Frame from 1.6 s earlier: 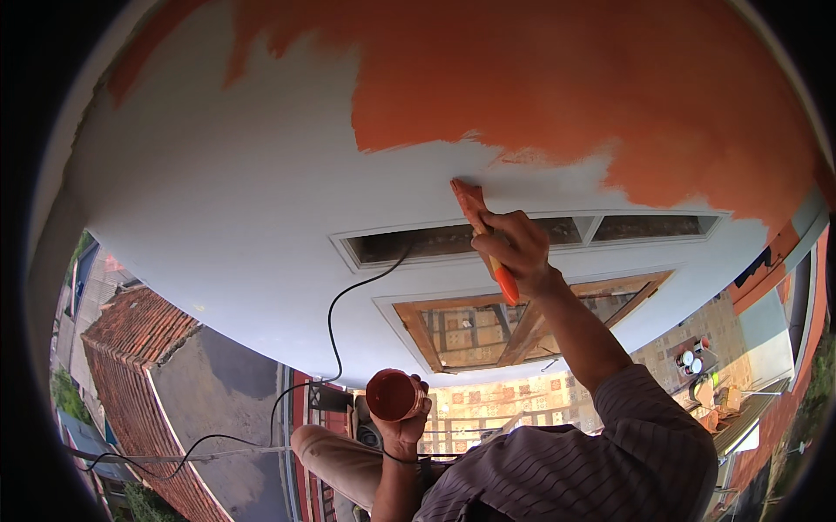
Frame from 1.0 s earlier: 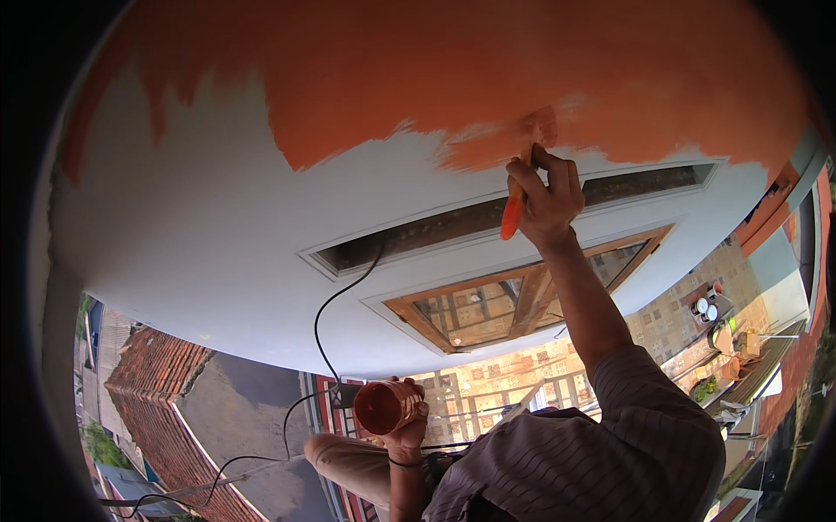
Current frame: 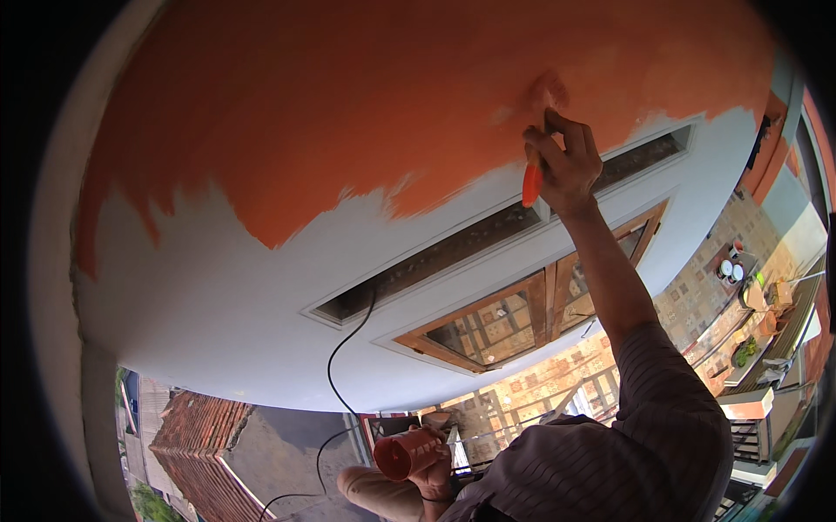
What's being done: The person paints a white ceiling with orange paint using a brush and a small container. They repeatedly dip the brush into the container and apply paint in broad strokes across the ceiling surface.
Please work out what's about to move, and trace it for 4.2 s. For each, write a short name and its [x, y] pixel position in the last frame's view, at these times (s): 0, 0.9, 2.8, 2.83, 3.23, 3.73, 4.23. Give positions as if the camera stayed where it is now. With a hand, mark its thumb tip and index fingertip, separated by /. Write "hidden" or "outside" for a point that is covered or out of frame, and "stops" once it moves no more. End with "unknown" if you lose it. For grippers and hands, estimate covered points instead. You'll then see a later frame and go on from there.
paintbrush with orange-tipped handle: [538, 137] [693, 88] [285, 227] [265, 241] [230, 237] [264, 284] [196, 78]
small orange paint container: [405, 454] [408, 454] [422, 436] [422, 438] [417, 439] [426, 431] [425, 432]
left hand: [396, 447]/[409, 426] [402, 444]/[413, 424] [399, 431]/[418, 412] stops
right hand: [534, 142]/[532, 135] [676, 80]/[679, 78] [281, 207]/[264, 212] [278, 239]/[261, 246] [235, 243]/[233, 245] [268, 277]/[266, 283] [189, 100]/[178, 105]

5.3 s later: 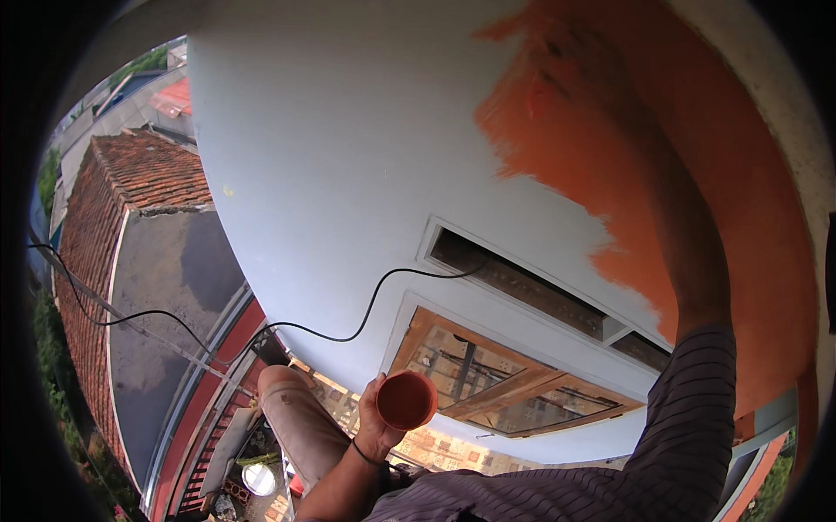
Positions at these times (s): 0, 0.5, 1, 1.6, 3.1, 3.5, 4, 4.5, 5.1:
paintbrush with orange-tipped handle: [539, 68] outside [456, 134] [497, 40] outside outside [594, 23] [479, 346] [457, 390]
left hand: [376, 373]/[407, 373] [371, 372]/[397, 372] [375, 376]/[402, 377] [372, 377]/[402, 376] [365, 374]/[396, 372] [364, 377]/[395, 375] [369, 374]/[399, 372] [372, 379]/[400, 376] [396, 390]/[434, 387]
right hand: [550, 65]/[545, 57] [536, 21]/[538, 17] [458, 143]/[460, 141] [483, 50]/[494, 53] outside outside [579, 25]/[579, 25] [463, 352]/[470, 344] [454, 399]/[459, 387]

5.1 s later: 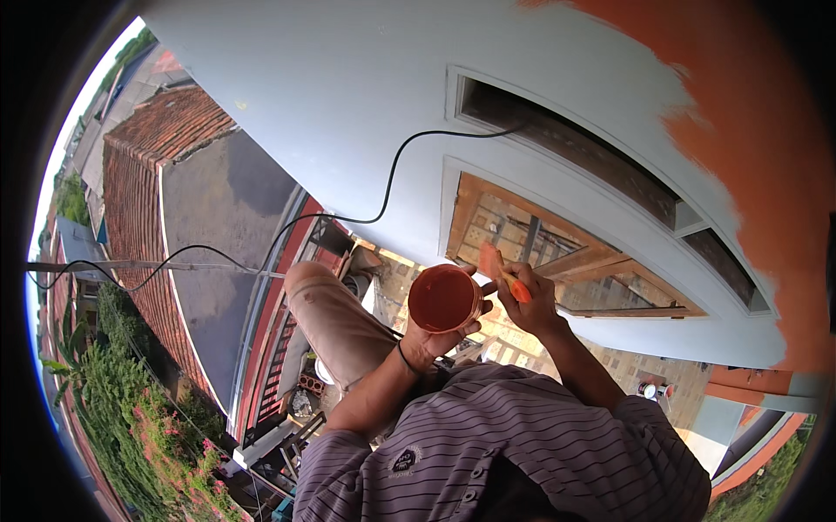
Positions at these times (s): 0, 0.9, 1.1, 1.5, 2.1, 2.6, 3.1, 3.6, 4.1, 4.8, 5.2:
paintbrush with orange-tipped handle: [503, 271] [464, 280] [465, 283] [459, 296] [448, 288] [404, 283] [352, 269] [363, 276] [369, 269] [365, 274] [371, 281]
small orange paint container: [444, 299] [423, 302] [420, 309] [418, 332] [403, 324] [359, 321] [321, 314] [330, 314] [345, 306] [339, 309] [349, 318]
left hand: [429, 274]/[474, 269] [430, 279]/[469, 277] [426, 280]/[468, 282] [411, 293]/[465, 297] [396, 288]/[447, 280] [343, 283]/[403, 277] [304, 273]/[361, 273] [325, 268]/[376, 282] [339, 264]/[385, 277] [333, 266]/[379, 281] [342, 275]/[387, 289]
right hand: [499, 282]/[505, 269] [572, 200]/[602, 164] [573, 184]/[606, 146] [569, 180]/[605, 140] [568, 178]/[604, 134] [577, 182]/[612, 143] [603, 181]/[627, 146] [609, 180]/[631, 144] stops

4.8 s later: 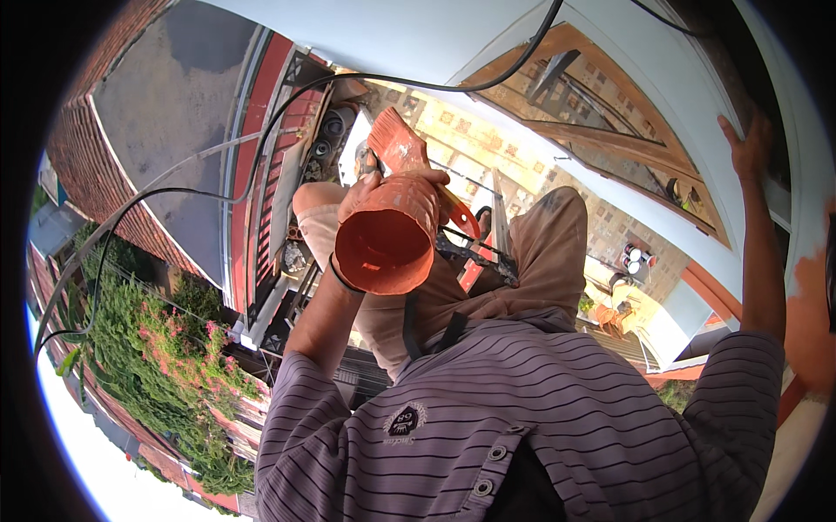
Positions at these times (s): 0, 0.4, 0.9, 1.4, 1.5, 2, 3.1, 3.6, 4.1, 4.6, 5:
paintbrush with orange-tipped handle: [423, 176] [426, 180] [490, 186] [524, 185] [525, 179] [511, 204] [543, 198] [528, 177] [605, 193] [625, 209] [678, 215]
small orange paint container: [388, 238] [399, 242] [437, 250] [460, 227] [467, 217] [456, 224] [508, 201] [493, 196] [477, 199] [461, 193] [454, 188]
left hand: [366, 167]/[444, 183] [378, 174]/[450, 188] [430, 164]/[502, 198] [469, 155]/[532, 196] [470, 153]/[531, 192] [491, 145]/[536, 167] [511, 163]/[552, 178] [480, 167]/[518, 169] [474, 169]/[523, 193] [448, 153]/[511, 177] [434, 145]/[503, 158]
right hand: [721, 114]/[752, 99] [722, 113]/[754, 100] [697, 104]/[740, 88] [691, 108]/[738, 92] [688, 109]/[735, 91] [686, 105]/[739, 86] [572, 229]/[582, 211] [536, 205]/[536, 194] [589, 213]/[596, 195] [667, 245]/[643, 217] [712, 260]/[700, 233]

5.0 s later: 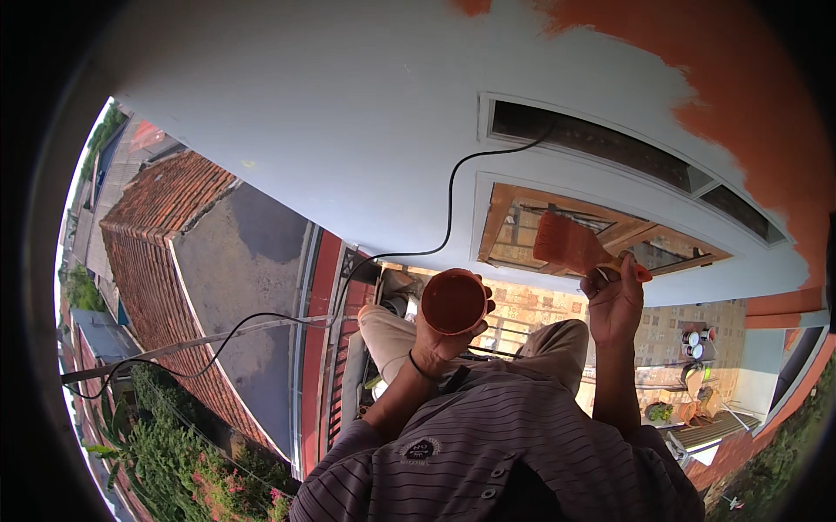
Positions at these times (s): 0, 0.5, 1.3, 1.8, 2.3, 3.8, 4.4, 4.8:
paintbrush with orange-tipped handle: [592, 254] [587, 291] [522, 301] [516, 299] [546, 287] [561, 284] [521, 296] [526, 292]
small orange paint container: [453, 303] [481, 280] [496, 289] [494, 288] [490, 284] [492, 287] [494, 280] [494, 277]
left hand: [436, 282]/[475, 278] [451, 261]/[478, 250] [451, 258]/[488, 253] [451, 258]/[486, 252] [449, 257]/[484, 252] [453, 259]/[485, 254] [459, 259]/[487, 255] [464, 256]/[486, 254]
right hand: [633, 262]/[619, 254] [607, 313]/[635, 295] [513, 311]/[527, 299] [507, 305]/[518, 296] [553, 296]/[573, 285] [575, 291]/[598, 279] [514, 302]/[524, 292] [516, 298]/[524, 288]

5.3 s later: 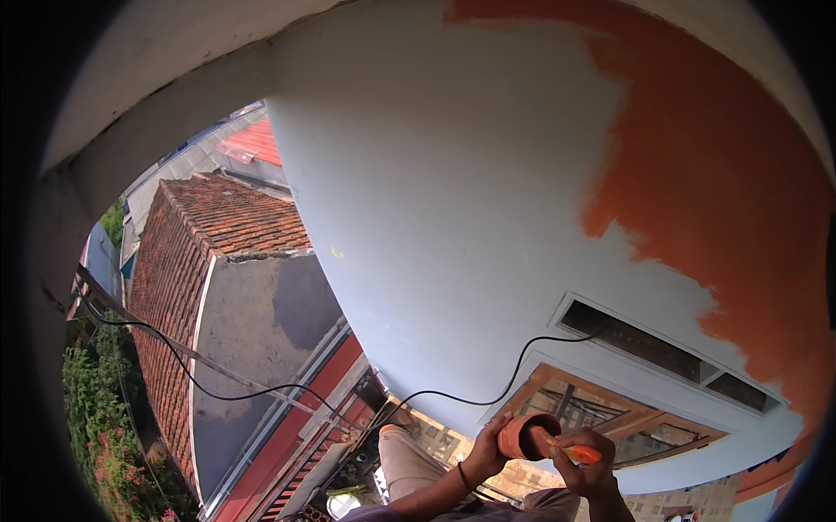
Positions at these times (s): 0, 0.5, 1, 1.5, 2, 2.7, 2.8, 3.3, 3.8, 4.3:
paintbrush with orange-tipped handle: [562, 448] [561, 446] [579, 444] [588, 442] [591, 440] [597, 437] [598, 436] [607, 431] [607, 431] [583, 432]
right hand: [554, 451]/[563, 443] [553, 452]/[563, 443] [587, 452]/[592, 438] [601, 442]/[602, 436] [608, 441]/[611, 432] [618, 445]/[621, 434] [621, 445]/[623, 433] [636, 445]/[635, 428] [633, 446]/[634, 429] [600, 439]/[603, 431]

